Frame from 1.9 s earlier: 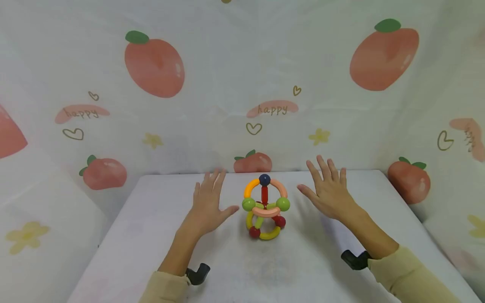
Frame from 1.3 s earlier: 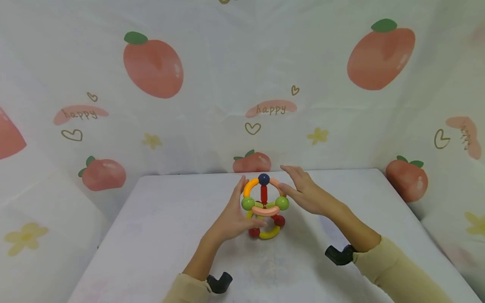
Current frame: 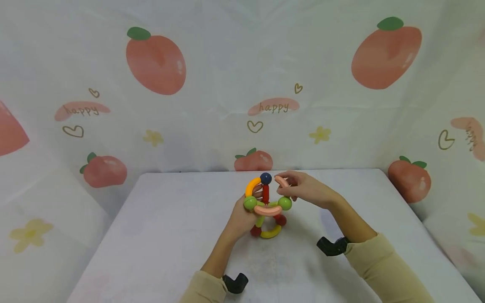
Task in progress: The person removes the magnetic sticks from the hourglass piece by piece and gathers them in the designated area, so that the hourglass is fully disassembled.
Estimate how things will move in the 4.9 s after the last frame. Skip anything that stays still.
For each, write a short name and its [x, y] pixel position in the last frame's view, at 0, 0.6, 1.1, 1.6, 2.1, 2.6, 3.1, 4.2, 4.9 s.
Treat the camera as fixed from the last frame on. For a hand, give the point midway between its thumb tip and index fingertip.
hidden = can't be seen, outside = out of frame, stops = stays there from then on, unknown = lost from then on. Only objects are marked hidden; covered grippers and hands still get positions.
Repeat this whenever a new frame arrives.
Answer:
pink curved magnetic stick: [283, 183] [287, 178] [319, 185] [357, 213] [362, 216] stops
right hand: [274, 186] [279, 182] [316, 188] [357, 217] [360, 215] [310, 201] [278, 208] [280, 210] [283, 207]

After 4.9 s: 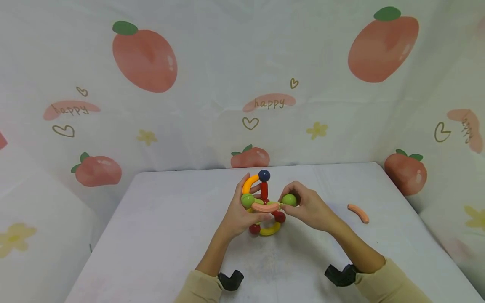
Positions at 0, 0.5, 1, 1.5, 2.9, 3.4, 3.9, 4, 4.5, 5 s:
green magnetic ball: [289, 200] [299, 179] [296, 179] hidden hidden hidden [298, 178] stops
dark blue magnetic ball: [264, 175] [264, 175] [264, 175] [264, 175] [268, 176] [277, 165] [309, 171] [312, 173] [310, 178] [311, 179]
right hand: [281, 204] [295, 180] [292, 179] [279, 168] [258, 182] [268, 169] [306, 169] [309, 172] [308, 178] [292, 168]

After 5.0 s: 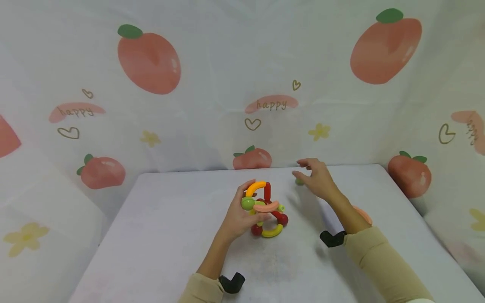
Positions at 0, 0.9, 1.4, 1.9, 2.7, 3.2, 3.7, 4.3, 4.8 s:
orange curved magnetic stick: [255, 186] [256, 187] [257, 187] [259, 187] [311, 179] [347, 216] stops
pink curved magnetic stick: [266, 208] [266, 208] [266, 208] [266, 208] [266, 208] [266, 208] [266, 208] [260, 204] [282, 190]
left hand: [261, 196] [260, 199] [251, 203] stops
right hand: [294, 170] [262, 185] [257, 186] [258, 187] [310, 170] [338, 213] [303, 203] [260, 210] [282, 196]

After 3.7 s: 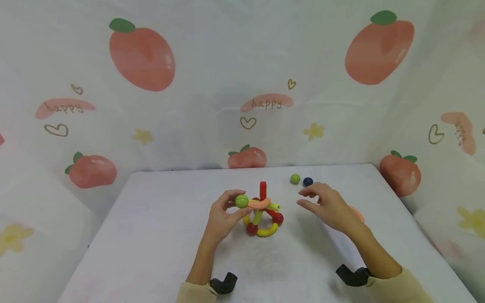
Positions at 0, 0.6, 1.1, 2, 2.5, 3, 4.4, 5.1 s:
pink curved magnetic stick: [259, 204] [257, 203] [278, 189] [322, 213] [323, 215] stops
green magnetic ball: [242, 201] [241, 201] [240, 201] [242, 198] [248, 192] [263, 191] [298, 185] [297, 186]
left hand: [246, 202] [246, 202] [245, 202] [244, 199] [249, 195] [261, 199] [260, 200] [256, 197]
right hand: [298, 201] [256, 209] [277, 195] [318, 214] [276, 207] [260, 194] [295, 184] [258, 208]

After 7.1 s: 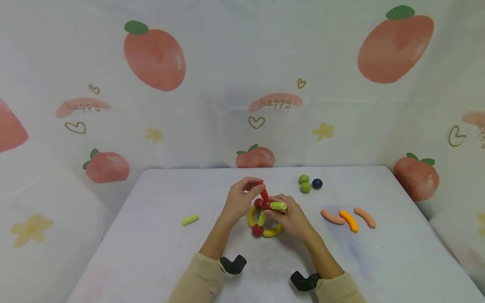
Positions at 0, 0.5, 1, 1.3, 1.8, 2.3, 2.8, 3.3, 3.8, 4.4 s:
red short magnetic stick: [264, 192] [217, 198] [195, 204] stops
light green short magnetic stick: [278, 205] [278, 205] [278, 205] [278, 205] [278, 205] [262, 197] [205, 185] [179, 204] stops
left hand: [259, 184] [217, 192] [194, 205] [221, 192] [286, 207] [259, 189] [198, 180] [169, 203] [236, 199] [263, 213]

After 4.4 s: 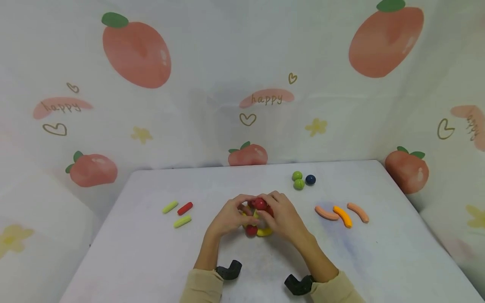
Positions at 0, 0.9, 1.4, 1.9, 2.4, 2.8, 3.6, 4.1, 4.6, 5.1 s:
red magnetic ball: [259, 204] [263, 202] [263, 202] [306, 185] [309, 186] [313, 188] stops
light green short magnetic stick: [255, 217] [255, 217] [255, 217] [255, 217] [255, 217] [255, 218] [248, 217] [205, 203] stops
left hand: [257, 212] [254, 208] [255, 209] [256, 211] [255, 211] [253, 219] [247, 219] [203, 203] [240, 204] [253, 206]
right hand: [255, 208] [256, 206] [258, 205] [303, 184] [310, 186] [275, 215] [268, 222] stops

